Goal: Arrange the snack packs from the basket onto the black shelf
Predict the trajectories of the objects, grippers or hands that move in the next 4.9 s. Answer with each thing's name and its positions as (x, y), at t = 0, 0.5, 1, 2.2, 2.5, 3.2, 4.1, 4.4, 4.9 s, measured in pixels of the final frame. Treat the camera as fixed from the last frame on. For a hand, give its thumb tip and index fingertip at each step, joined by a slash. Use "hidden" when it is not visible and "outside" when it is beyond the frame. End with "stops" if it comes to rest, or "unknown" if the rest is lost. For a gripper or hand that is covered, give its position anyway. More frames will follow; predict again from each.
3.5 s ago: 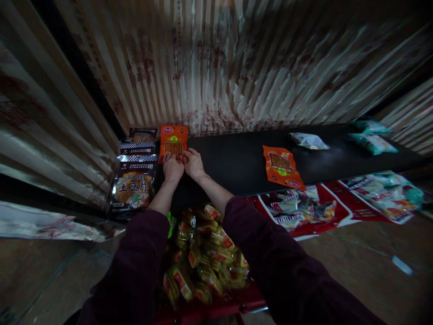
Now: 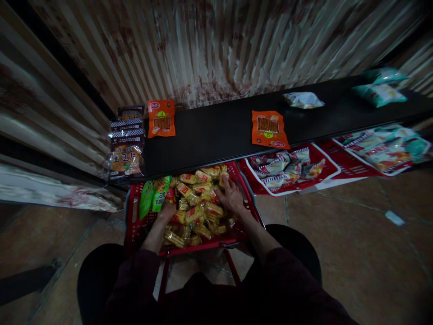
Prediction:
orange snack pack: hidden hidden (165, 202) (187, 199) (192, 204) (186, 207) (200, 198) (202, 198) (207, 194)
right hand: (217, 189)/(223, 176) (217, 187)/(219, 177) (198, 206)/(200, 188) (205, 215)/(203, 202) (209, 210)/(206, 195) (197, 218)/(194, 195) (214, 195)/(216, 196) (221, 191)/(222, 191) (233, 182)/(233, 185)

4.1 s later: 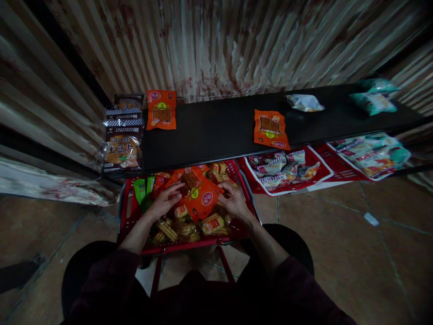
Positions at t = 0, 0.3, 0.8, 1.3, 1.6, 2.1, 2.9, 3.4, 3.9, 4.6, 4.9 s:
orange snack pack: (200, 195) (201, 195) (207, 191) (207, 194) (212, 194) (215, 192) (198, 197) (185, 180) (184, 184) (191, 189) (189, 191)
left hand: (184, 197)/(186, 186) (183, 195)/(178, 189) (190, 203)/(177, 182) (185, 199)/(189, 201) (194, 213)/(193, 199) (187, 198)/(188, 184) (180, 200)/(186, 198) (171, 188)/(173, 184) (170, 190)/(169, 186) (177, 197)/(170, 176) (179, 200)/(181, 181)
right hand: (215, 192)/(216, 194) (222, 188)/(222, 189) (234, 181)/(234, 183) (227, 182)/(227, 183) (234, 181)/(233, 182) (235, 173)/(233, 173) (200, 157)/(198, 153) (216, 188)/(212, 182) (206, 196)/(202, 194) (208, 201)/(205, 200) (197, 207)/(191, 207)

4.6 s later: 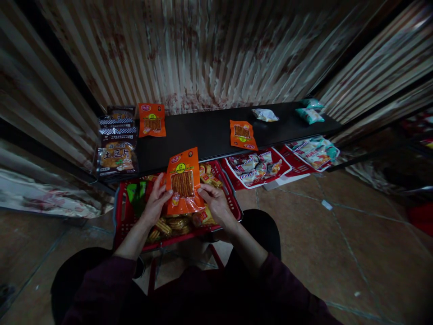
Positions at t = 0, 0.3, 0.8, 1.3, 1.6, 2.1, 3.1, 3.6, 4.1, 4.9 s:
orange snack pack: (183, 182) (182, 184) (176, 182) (173, 183) (174, 182) (170, 184) (179, 180) (176, 177) (179, 177) (182, 178)
left hand: (172, 190)/(164, 175) (174, 191)/(174, 178) (173, 192)/(176, 189) (166, 186)/(173, 185) (164, 185)/(172, 187) (158, 181)/(168, 183) (177, 200)/(175, 187) (173, 195)/(171, 184) (175, 196)/(175, 184) (178, 202)/(182, 187)
right hand: (198, 189)/(195, 190) (189, 194)/(185, 196) (172, 204)/(168, 205) (168, 205)/(165, 198) (173, 204)/(166, 199) (193, 191)/(190, 187) (197, 187)/(195, 187) (193, 188)/(192, 186) (193, 190)/(197, 173) (189, 188)/(186, 177)

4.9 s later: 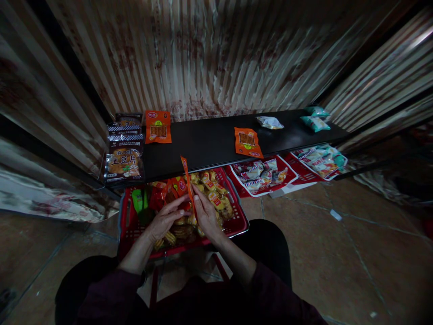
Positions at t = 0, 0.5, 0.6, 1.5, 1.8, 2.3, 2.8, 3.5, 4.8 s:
orange snack pack: (188, 187) (193, 187) (191, 188) (186, 184) (182, 172) (174, 149) (166, 134) (159, 126) (158, 125)
left hand: (185, 211)/(188, 196) (188, 211)/(195, 202) (185, 207)/(191, 200) (176, 196)/(175, 193) (172, 184)/(171, 181) (162, 162)/(162, 155) (158, 148)/(159, 141) (159, 142)/(154, 135) (158, 140)/(154, 136)
right hand: (196, 197)/(191, 185) (202, 198)/(198, 190) (203, 196)/(197, 190) (198, 188)/(192, 185) (192, 178)/(188, 175) (181, 154)/(179, 152) (174, 140)/(173, 140) (169, 134)/(168, 135) (170, 132)/(169, 134)

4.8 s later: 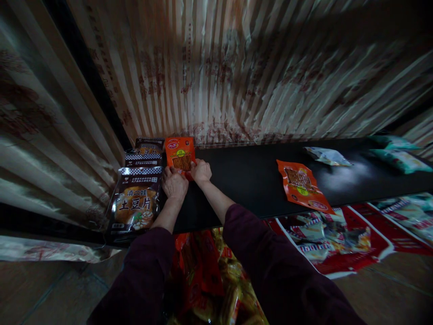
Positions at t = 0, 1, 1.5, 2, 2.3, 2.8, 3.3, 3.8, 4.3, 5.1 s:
orange snack pack: (203, 264) (203, 264) (203, 264) (203, 264) (203, 264) (203, 264) (203, 264) (203, 264) (196, 281) (200, 285)
left hand: (178, 175)/(174, 168) (177, 172)/(173, 165) (179, 172)/(172, 165) (182, 173)/(178, 164) (190, 200)/(195, 191) (200, 298)/(197, 280) (192, 303)/(193, 280) (187, 297)/(195, 293) (186, 300)/(192, 278) (185, 298)/(191, 277)
right hand: (193, 164)/(191, 165) (192, 165)/(193, 161) (193, 165)/(195, 157) (198, 169)/(196, 162) (199, 192)/(189, 186) (198, 280)/(186, 266) (200, 285)/(191, 268) (195, 273)/(191, 257) (208, 286)/(195, 273) (221, 294)/(214, 297)

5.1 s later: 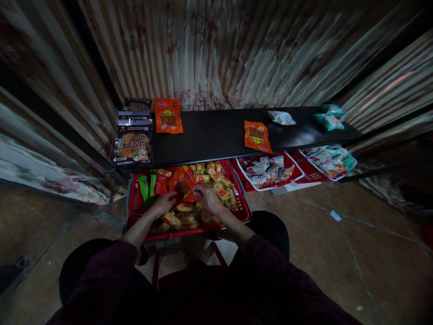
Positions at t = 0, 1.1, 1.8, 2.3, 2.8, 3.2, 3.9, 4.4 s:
left hand: (175, 201)/(179, 194) (174, 204)/(181, 197) (178, 193)/(181, 189) (176, 183)/(179, 180) (175, 179)/(176, 175) (173, 178)/(175, 173) (175, 180)/(176, 175) (180, 188)/(186, 178)
right hand: (196, 193)/(192, 195) (205, 173)/(206, 177) (204, 170)/(205, 172) (203, 171)/(202, 171) (201, 180)/(199, 177) (202, 183)/(199, 180) (204, 187)/(199, 177) (186, 199)/(192, 181)

